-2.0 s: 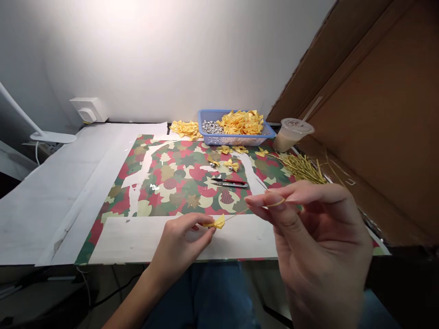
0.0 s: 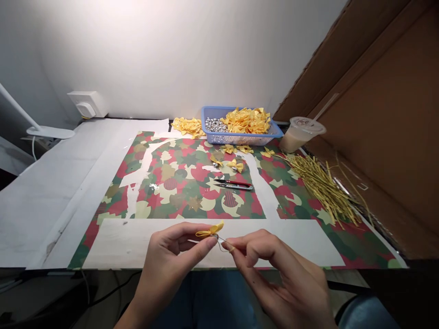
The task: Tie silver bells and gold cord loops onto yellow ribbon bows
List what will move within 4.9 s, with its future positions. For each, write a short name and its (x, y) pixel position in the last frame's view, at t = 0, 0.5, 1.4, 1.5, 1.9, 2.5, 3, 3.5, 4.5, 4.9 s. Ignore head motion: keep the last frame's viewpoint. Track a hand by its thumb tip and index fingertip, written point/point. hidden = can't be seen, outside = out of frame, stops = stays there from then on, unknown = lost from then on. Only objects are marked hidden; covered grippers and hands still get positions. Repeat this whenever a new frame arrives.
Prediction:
yellow ribbon bow: (211, 231) (209, 230) (204, 217) (204, 216) (202, 216) (206, 222) (208, 224) (205, 217) (198, 208) (195, 208)
silver bell: (215, 237) (214, 235) (202, 239) (203, 238) (202, 238) (202, 238) (202, 239) (200, 239) (196, 246) (196, 246)
needle with yellow thread: (222, 239) (220, 238) (211, 227) (211, 226) (208, 223) (211, 226) (213, 229) (207, 223) (205, 216) (202, 218)
left hand: (215, 239)/(215, 229) (212, 236)/(203, 235) (203, 219)/(201, 222) (202, 217)/(199, 221) (202, 220)/(199, 222) (200, 229)/(203, 225) (201, 232)/(205, 230) (196, 225)/(201, 222) (190, 212)/(195, 213) (189, 212)/(192, 212)
right hand: (241, 251)/(247, 273) (234, 250)/(244, 272) (219, 232)/(235, 254) (217, 232)/(234, 254) (216, 232)/(230, 252) (218, 232)/(226, 256) (219, 231)/(229, 258) (217, 231)/(223, 222) (208, 194)/(212, 195) (209, 226)/(211, 233)

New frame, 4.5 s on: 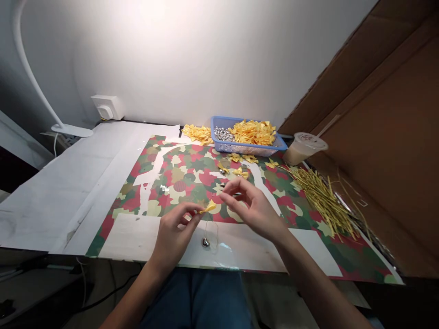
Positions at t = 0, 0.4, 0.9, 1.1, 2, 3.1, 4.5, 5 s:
yellow ribbon bow: (208, 208) (205, 208) (210, 217) (212, 220) (214, 221) (215, 216) stops
silver bell: (205, 242) (205, 242) (204, 243) (204, 242) (205, 240) (207, 238) (207, 238) (209, 231)
needle with yellow thread: (214, 216) (212, 218) (211, 212) (211, 217) (210, 206) (217, 192) (216, 187) (222, 172)
left hand: (201, 211)/(205, 212) (200, 211)/(202, 212) (204, 216)/(209, 219) (207, 219)/(211, 222) (207, 218)/(211, 223) (207, 215)/(212, 217) stops
right hand: (219, 196)/(222, 197) (218, 225)/(219, 232) (210, 209)/(213, 215) (212, 222)/(215, 221) (215, 208)/(216, 211) (220, 187)/(220, 192) (223, 186)/(216, 190) (230, 172)/(222, 173)

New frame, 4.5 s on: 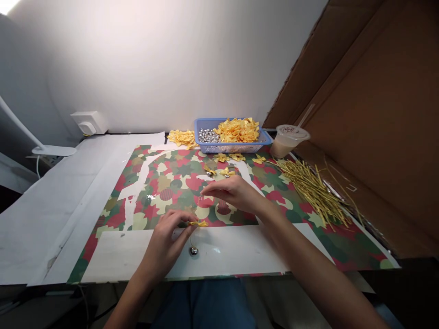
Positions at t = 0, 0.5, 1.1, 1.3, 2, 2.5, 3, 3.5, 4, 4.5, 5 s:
yellow ribbon bow: (198, 224) (199, 224) (199, 225) (199, 226) (201, 226) (198, 226) (201, 230) (204, 234) (201, 228) (194, 233) (194, 228)
silver bell: (193, 250) (195, 242) (198, 233) (199, 232) (203, 231) (197, 232) (198, 236) (201, 238) (199, 233) (194, 235) (193, 231)
needle with yellow thread: (201, 194) (206, 177) (214, 165) (215, 162) (217, 161) (215, 163) (217, 162) stops
left hand: (192, 223)/(197, 226) (192, 223)/(196, 225) (192, 225)/(196, 229) (193, 226)/(195, 228) (194, 225)/(196, 230) (194, 224)/(194, 227) (193, 225)/(200, 228) (198, 231)/(205, 232) (200, 231)/(202, 224) (200, 235)/(198, 231) (199, 231)/(200, 222)
right hand: (207, 193)/(202, 197) (214, 177)/(206, 178) (220, 166)/(213, 168) (222, 163)/(215, 164) (225, 160)/(219, 161) (220, 165)/(215, 166) (224, 163)/(218, 164) (222, 164)/(216, 165) (222, 166)/(217, 166) (220, 166)/(216, 166) (225, 164)/(220, 164)

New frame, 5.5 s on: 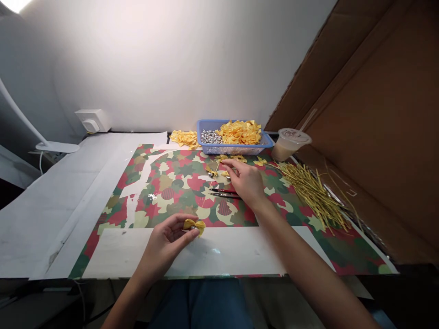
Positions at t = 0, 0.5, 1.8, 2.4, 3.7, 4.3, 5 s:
yellow ribbon bow: (194, 226) (186, 221) (182, 218) (182, 222) (184, 230) (191, 240) (187, 249)
silver bell: (194, 228) (186, 223) (180, 221) (179, 224) (182, 236) (186, 245) (181, 253)
needle with yellow thread: (219, 164) (208, 190) (186, 221) (184, 224) (188, 231) (206, 192) (212, 188)
left hand: (198, 229)/(198, 221) (194, 224)/(192, 219) (185, 224)/(179, 211) (183, 225)/(170, 218) (182, 225)/(186, 229) (188, 229)/(188, 237) (182, 236)/(183, 244)
right hand: (226, 166)/(220, 165) (209, 188)/(212, 193) (186, 221)/(188, 225) (184, 225)/(186, 229) (189, 232)/(193, 235) (211, 181)/(216, 189) (213, 176)/(223, 184)

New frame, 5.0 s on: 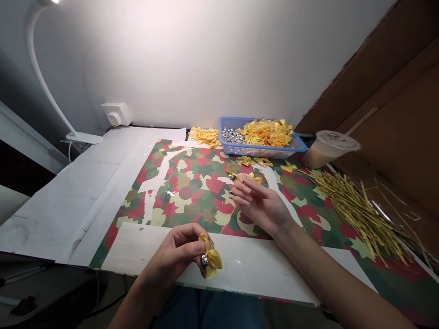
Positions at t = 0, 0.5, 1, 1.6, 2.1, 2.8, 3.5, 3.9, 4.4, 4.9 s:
yellow ribbon bow: (211, 256) (192, 224) (192, 232) (221, 279) (221, 258) (215, 229) (214, 229) (216, 231) (212, 228) (208, 227)
silver bell: (204, 260) (189, 232) (188, 232) hidden hidden (212, 232) (211, 233) (212, 236) hidden hidden
needle with yellow thread: (238, 190) (236, 189) (260, 198) (244, 315) (233, 283) (265, 241) (222, 249) (221, 248) (221, 244) (257, 216)
left hand: (207, 242)/(205, 250) (192, 224)/(193, 223) (199, 234)/(199, 237) (224, 279)/(228, 245) (209, 238)/(219, 218) (212, 227)/(209, 226) (209, 230)/(205, 228) (213, 228)/(207, 227) (216, 233)/(203, 214) (215, 229)/(203, 211)
right hand: (240, 177)/(252, 187) (243, 175)/(256, 183) (255, 194)/(259, 204) (245, 304)/(246, 299) (232, 265)/(229, 258) (265, 234)/(254, 226) (218, 250)/(218, 246) (217, 243)/(216, 238) (223, 239)/(219, 236) (253, 211)/(253, 216)

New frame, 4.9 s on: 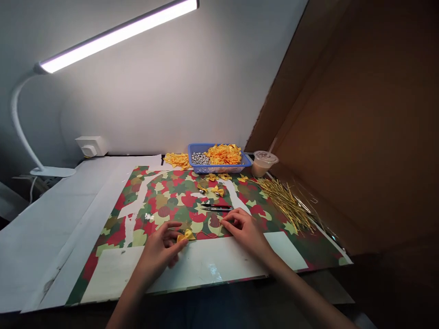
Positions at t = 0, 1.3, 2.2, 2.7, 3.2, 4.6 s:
needle with yellow thread: (221, 220) (210, 227) stops
gold cord piece: hidden (268, 186) (186, 193) (187, 197) (195, 190) (193, 199)
left hand: (192, 237)/(183, 226) (165, 186)/(162, 187) (187, 190)/(187, 194) (190, 196)/(191, 199) (189, 193)/(188, 191) (193, 195)/(189, 194)
right hand: (220, 218)/(221, 224) (268, 184)/(267, 186) (196, 202)/(189, 205) (211, 192)/(203, 193) (203, 204)/(189, 200) (201, 208)/(189, 208)

